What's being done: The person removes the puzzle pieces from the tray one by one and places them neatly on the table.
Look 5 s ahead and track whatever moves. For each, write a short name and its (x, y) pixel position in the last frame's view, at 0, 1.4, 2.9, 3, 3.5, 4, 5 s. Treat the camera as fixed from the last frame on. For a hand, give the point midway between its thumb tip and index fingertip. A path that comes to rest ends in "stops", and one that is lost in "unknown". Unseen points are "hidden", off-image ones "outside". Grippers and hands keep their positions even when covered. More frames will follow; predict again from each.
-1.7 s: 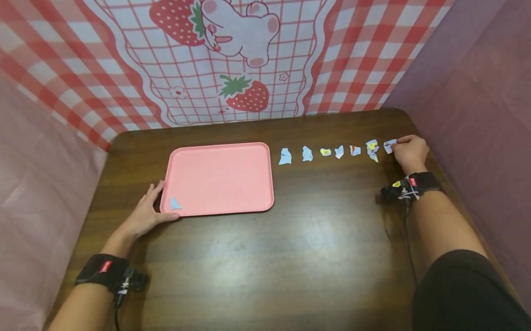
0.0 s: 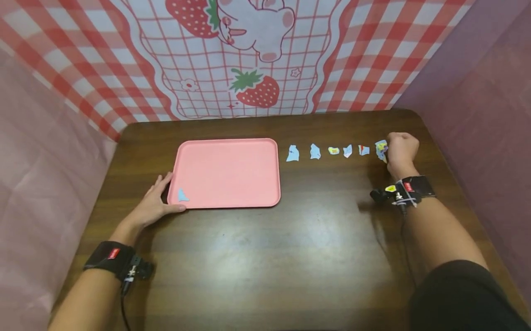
light blue triangular puzzle piece: (183, 196) (183, 196) (183, 196) (183, 196) (180, 192) (184, 192) (265, 155)
right hand: (391, 137) (266, 156) (186, 192) (186, 193) (185, 192) (190, 189) (270, 155)

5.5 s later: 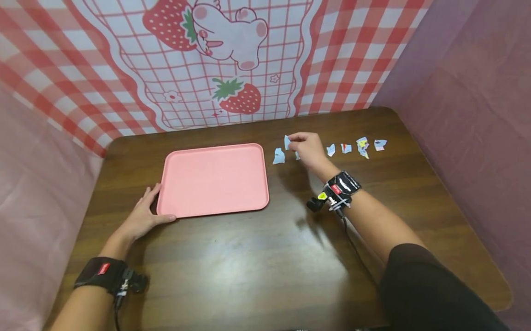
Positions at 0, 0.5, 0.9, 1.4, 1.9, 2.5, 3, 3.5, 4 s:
light blue triangular puzzle piece: (287, 143) (316, 139) (335, 136) (359, 134) (383, 133) (394, 139) stops
right hand: (292, 143) (321, 139) (340, 136) (362, 133) (387, 132) (398, 139) (401, 142) (403, 140) (405, 145)

